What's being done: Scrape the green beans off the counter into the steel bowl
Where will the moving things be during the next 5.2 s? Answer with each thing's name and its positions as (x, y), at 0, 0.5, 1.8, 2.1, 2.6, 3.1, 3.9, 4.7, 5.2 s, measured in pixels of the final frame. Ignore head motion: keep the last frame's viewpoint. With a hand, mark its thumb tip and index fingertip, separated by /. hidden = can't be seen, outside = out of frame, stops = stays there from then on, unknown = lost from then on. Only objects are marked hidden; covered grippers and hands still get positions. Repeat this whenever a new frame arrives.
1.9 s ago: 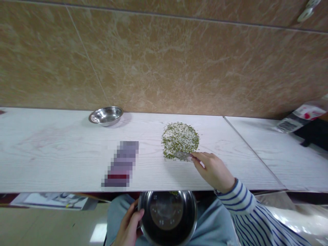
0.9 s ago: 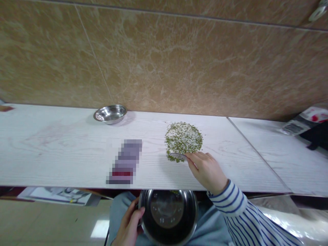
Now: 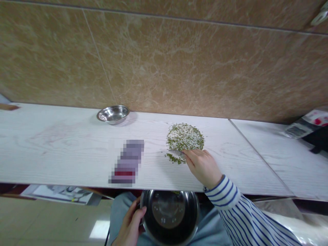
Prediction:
clear plastic scraper: (177, 153) (174, 155) (177, 160) (174, 161) (176, 159) (176, 157) (175, 158) stops
small cluster of green beans: (175, 159) (173, 160) (173, 161) (171, 161) (172, 160) (171, 159) (167, 158) stops
right hand: (186, 155)/(182, 153) (182, 156)/(179, 155) (187, 163)/(182, 161) (182, 165)/(178, 162) (186, 163)/(181, 160) (184, 159)/(181, 158) (184, 161)/(179, 158) (184, 163)/(179, 160) (183, 164)/(178, 162)

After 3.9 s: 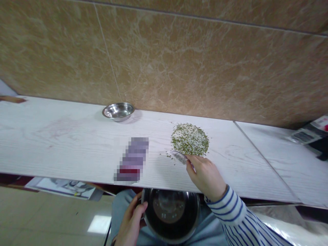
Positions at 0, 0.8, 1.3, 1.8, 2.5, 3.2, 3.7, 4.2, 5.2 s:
large steel bowl: (171, 213) (172, 214) (172, 214) (172, 214) (170, 213) (168, 212) (166, 210) (164, 211) (169, 213)
clear plastic scraper: (180, 158) (180, 160) (180, 160) (179, 160) (176, 154) (172, 151) (168, 150) (164, 159) (176, 164)
small cluster of green beans: (172, 157) (171, 158) (170, 158) (170, 158) (169, 158) (167, 159) (167, 160) (165, 161) (166, 171)
left hand: (144, 200)/(144, 192) (145, 199)/(145, 192) (144, 199)/(145, 192) (144, 200)/(145, 192) (143, 200)/(143, 193) (141, 198)/(141, 191) (139, 197)/(139, 191) (136, 199)/(137, 192) (141, 201)/(142, 193)
right hand: (189, 161)/(183, 158) (189, 164)/(184, 160) (188, 165)/(183, 162) (187, 165)/(182, 162) (184, 158)/(179, 157) (179, 155)/(175, 152) (175, 152)/(172, 153) (175, 158)/(171, 159) (185, 168)/(181, 165)

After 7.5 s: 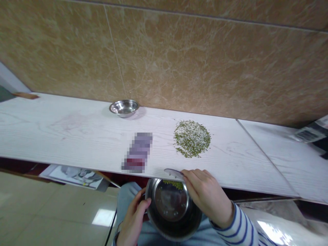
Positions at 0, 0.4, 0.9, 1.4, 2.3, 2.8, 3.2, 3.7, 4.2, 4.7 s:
large steel bowl: (173, 208) (173, 209) (172, 211) (173, 209) (178, 204) (179, 204) stops
clear plastic scraper: (174, 174) (174, 181) (190, 171) (206, 164) (190, 151) (188, 153) (187, 158) (189, 160) (194, 160) (198, 168)
left hand: (146, 196)/(147, 188) (144, 197)/(146, 190) (145, 200)/(145, 194) (147, 197)/(146, 190) (153, 191)/(153, 184) (155, 189)/(153, 183) (156, 189)/(155, 183) unknown
right hand: (186, 178)/(180, 176) (187, 184)/(181, 181) (202, 176)/(195, 172) (216, 171)/(211, 166) (199, 155)/(195, 154) (199, 157)/(193, 154) (199, 163)/(193, 160) (200, 166)/(193, 163) (204, 167)/(197, 163) (210, 176)/(203, 172)

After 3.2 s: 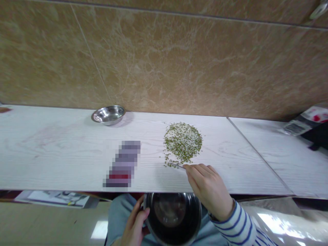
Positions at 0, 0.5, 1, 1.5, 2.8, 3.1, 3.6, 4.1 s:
large steel bowl: (172, 217) (173, 218) (173, 218) (174, 219) (174, 222) stops
clear plastic scraper: (177, 166) (179, 168) (184, 168) (188, 177) (189, 177) (189, 178) (188, 180) (187, 176)
right hand: (189, 171)/(183, 167) (190, 174)/(184, 171) (195, 175)/(188, 171) (201, 185)/(194, 180) (202, 182)/(195, 179) (202, 182)/(194, 179) (202, 185)/(194, 182) (200, 180)/(193, 177)

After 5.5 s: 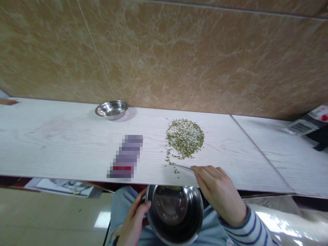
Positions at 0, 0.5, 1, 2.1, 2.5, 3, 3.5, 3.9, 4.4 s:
clear plastic scraper: (185, 169) (189, 165) (184, 166) (179, 171) (176, 178) (180, 186) (180, 169) (183, 164) (174, 162)
right hand: (197, 173)/(190, 170) (200, 169)/(195, 166) (195, 168)/(189, 165) (192, 173)/(185, 171) (191, 181)/(182, 178) (193, 191)/(183, 185) (192, 173)/(185, 169) (194, 169)/(187, 165) (185, 166)/(179, 162)

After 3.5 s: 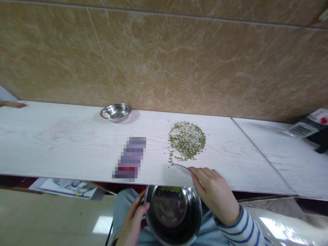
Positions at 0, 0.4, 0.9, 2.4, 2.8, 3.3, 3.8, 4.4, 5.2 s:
clear plastic scraper: (183, 169) (186, 165) (177, 163) (172, 157) (168, 156) (165, 163) (165, 167) (173, 162) (174, 160)
right hand: (194, 173)/(188, 169) (196, 170)/(189, 166) (187, 167)/(181, 163) (182, 161)/(177, 158) (177, 160)/(172, 156) (174, 167)/(169, 164) (176, 169)/(170, 167) (183, 166)/(177, 163) (185, 165)/(179, 162)

